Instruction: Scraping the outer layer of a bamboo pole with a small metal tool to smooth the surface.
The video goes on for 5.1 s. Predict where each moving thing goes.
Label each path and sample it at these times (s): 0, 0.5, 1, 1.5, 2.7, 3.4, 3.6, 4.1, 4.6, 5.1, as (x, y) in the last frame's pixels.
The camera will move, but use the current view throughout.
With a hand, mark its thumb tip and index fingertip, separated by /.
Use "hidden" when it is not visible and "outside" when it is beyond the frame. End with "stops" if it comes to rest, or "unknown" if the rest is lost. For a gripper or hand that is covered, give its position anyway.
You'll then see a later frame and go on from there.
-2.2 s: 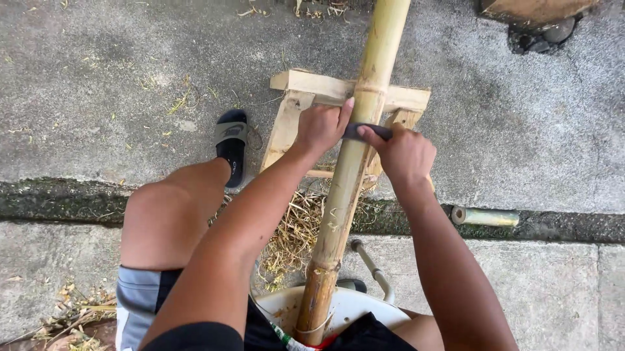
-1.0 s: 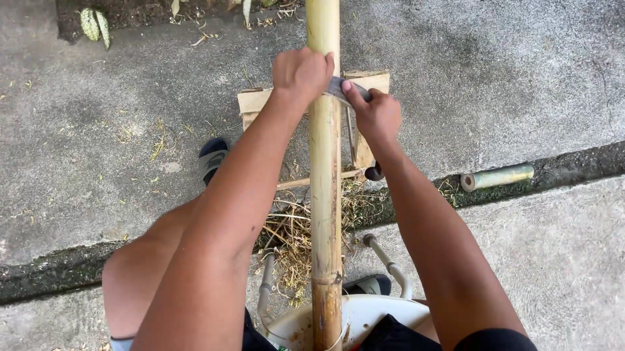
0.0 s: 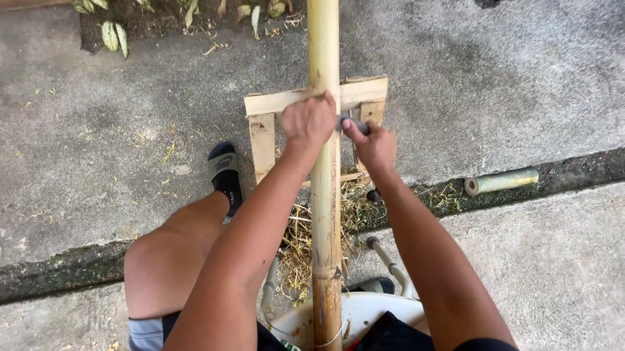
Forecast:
small metal scraping knife: (346, 124) (345, 92) (341, 88) (338, 124) (339, 227) (339, 251) (338, 253) (340, 205) (346, 90) (343, 99)
left hand: (329, 90)/(322, 119) (337, 57)/(319, 78) (326, 61)/(314, 94) (320, 100)/(310, 128) (321, 209)/(312, 230) (320, 234)/(316, 262) (321, 236)/(315, 258) (325, 181)/(317, 206) (340, 52)/(323, 75) (332, 69)/(317, 102)
right hand: (343, 123)/(360, 137) (342, 90)/(358, 110) (336, 87)/(358, 101) (332, 126)/(356, 134) (343, 222)/(362, 230) (342, 242)/(363, 249) (342, 248)/(364, 254) (345, 200)/(364, 213) (351, 80)/(361, 106) (346, 90)/(360, 113)

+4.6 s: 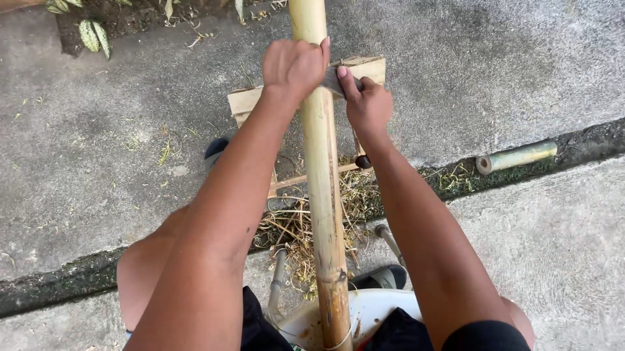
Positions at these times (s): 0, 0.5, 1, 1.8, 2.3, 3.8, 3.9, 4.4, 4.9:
small metal scraping knife: (336, 81) (333, 91) (332, 111) (328, 168) (331, 228) (331, 257) (332, 258) (328, 252) (332, 159)
left hand: (326, 39)/(310, 65) (319, 59)/(305, 96) (314, 85)/(303, 113) (307, 145)/(299, 174) (313, 214)/(305, 233) (314, 235)/(313, 264) (315, 252)/(311, 272) (310, 244)/(307, 263) (323, 134)/(307, 156)
right hand: (341, 70)/(355, 97) (336, 81)/(353, 104) (331, 104)/(347, 119) (326, 162)/(346, 173) (330, 226)/(355, 229) (335, 259)/(362, 254) (334, 260)/(361, 253) (333, 262)/(360, 256) (336, 153)/(354, 166)

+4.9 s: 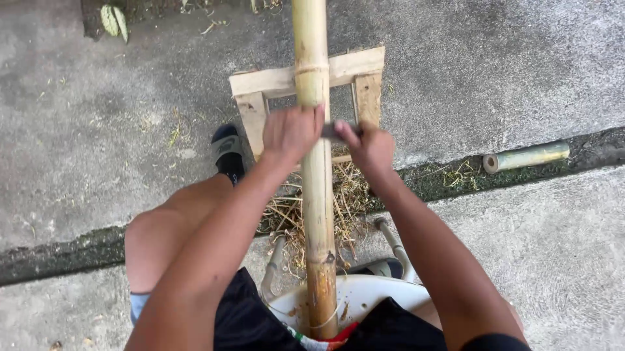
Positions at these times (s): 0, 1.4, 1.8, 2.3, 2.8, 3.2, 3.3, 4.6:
small metal scraping knife: (332, 131) (335, 64) (336, 64) (335, 73) (326, 100) (326, 106) (324, 105) (324, 208)
left hand: (322, 104)/(308, 127) (324, 13)/(312, 35) (323, 20)/(309, 43) (320, 30)/(309, 53) (311, 62)/(303, 87) (309, 72)/(300, 98) (309, 72)/(300, 98) (309, 185)/(301, 202)
right hand: (336, 125)/(355, 140) (339, 54)/(347, 82) (341, 55)/(348, 84) (338, 62)/(346, 89) (329, 94)/(342, 115) (329, 100)/(345, 118) (328, 99)/(345, 119) (326, 208)/(348, 211)

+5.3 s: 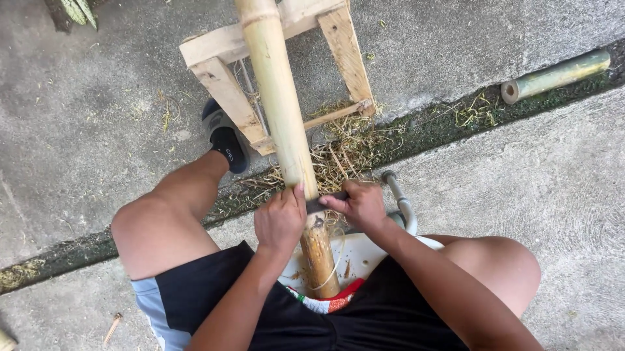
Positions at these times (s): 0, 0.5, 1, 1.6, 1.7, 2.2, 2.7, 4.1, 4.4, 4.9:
small metal scraping knife: (317, 204) (320, 211) (324, 213) (315, 159) (312, 139) (311, 142) (313, 170) (307, 174) (308, 155) (317, 186)
left hand: (301, 185)/(294, 200) (304, 190)/(298, 206) (306, 201)/(303, 211) (296, 138)/(290, 155) (292, 113)/(285, 134) (293, 119)/(283, 141) (291, 150)/(285, 168) (286, 154)/(286, 172) (284, 135)/(285, 152) (295, 171)/(297, 184)
right hand: (321, 202)/(349, 201) (324, 211)/(351, 204) (327, 210)/(353, 205) (316, 164)/(341, 165) (315, 136)/(336, 143) (316, 135)/(331, 138) (315, 165)/(339, 166) (310, 176)/(340, 175) (313, 151)/(338, 151) (319, 185)/(349, 183)

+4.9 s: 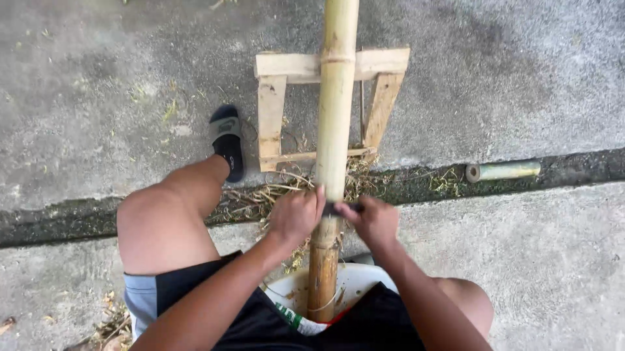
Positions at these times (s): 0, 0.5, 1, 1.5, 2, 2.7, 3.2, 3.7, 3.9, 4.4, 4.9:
small metal scraping knife: (333, 209) (334, 212) (340, 159) (338, 157) (335, 158) (336, 187) (336, 191) (335, 179) (333, 201) (336, 215) (334, 212)
left hand: (322, 191)/(314, 202) (324, 193)/(315, 196) (331, 138)/(318, 153) (332, 133)/(316, 153) (334, 133)/(315, 150) (331, 166)/(315, 180) (332, 173)/(315, 188) (329, 164)/(316, 182) (325, 178)/(312, 193) (330, 199)/(315, 212) (331, 190)/(317, 206)
right hand: (336, 209)/(358, 213) (337, 214)/(359, 221) (342, 155)/(354, 158) (339, 151)/(349, 160) (336, 150)/(346, 160) (333, 183)/(350, 191) (332, 190)/(349, 195) (332, 183)/(350, 188) (335, 193)/(347, 201) (335, 213)/(349, 217) (332, 215)/(352, 217)

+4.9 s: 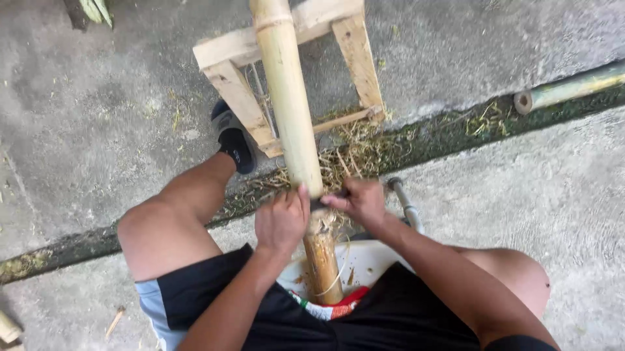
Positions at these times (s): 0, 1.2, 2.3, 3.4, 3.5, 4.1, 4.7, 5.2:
small metal scraping knife: (320, 203) (321, 173) (332, 200) (338, 196) (339, 209) (343, 203) (335, 208) (334, 217)
left hand: (305, 183)/(298, 201) (308, 158)/(298, 177) (318, 184)/(308, 199) (324, 185)/(316, 197) (324, 195)/(316, 206) (327, 198)/(319, 208) (319, 202)/(312, 212) (317, 213)/(313, 221)
right hand: (321, 205)/(347, 202) (323, 173)/(343, 178) (334, 193)/(353, 196) (341, 191)/(360, 193) (340, 206)/(362, 204) (344, 205)/(364, 202) (336, 195)/(356, 196) (335, 217)/(359, 210)

